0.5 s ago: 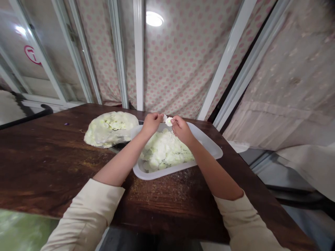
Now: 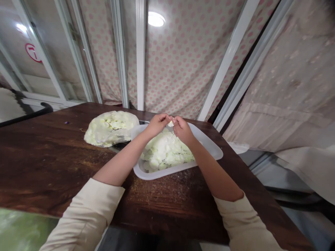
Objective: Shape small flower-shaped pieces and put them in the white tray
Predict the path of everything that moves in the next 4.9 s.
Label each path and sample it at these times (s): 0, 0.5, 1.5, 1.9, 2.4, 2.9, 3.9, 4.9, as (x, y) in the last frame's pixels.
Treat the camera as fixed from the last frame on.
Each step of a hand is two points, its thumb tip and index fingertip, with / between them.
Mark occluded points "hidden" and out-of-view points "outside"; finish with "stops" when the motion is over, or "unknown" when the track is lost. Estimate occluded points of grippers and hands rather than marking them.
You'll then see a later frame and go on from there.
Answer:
small white cauliflower floret: (171, 123) (173, 120) (170, 122) (173, 120) (169, 123) (172, 122) (167, 116) (172, 124)
small white cauliflower piece: hidden hidden hidden hidden hidden hidden (170, 124) (180, 134)
left hand: (174, 118)/(168, 124) (170, 114)/(170, 122) (172, 116)/(168, 125) (167, 114)/(165, 123) (169, 116)/(165, 123) (171, 114)/(170, 123) (168, 113)/(165, 119) (173, 120)/(169, 127)

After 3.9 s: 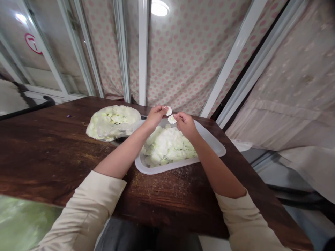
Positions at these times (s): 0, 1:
small white cauliflower floret: (169, 111) (174, 119)
small white cauliflower piece: (172, 120) (182, 130)
left hand: (170, 108)/(167, 114) (175, 115)/(171, 123)

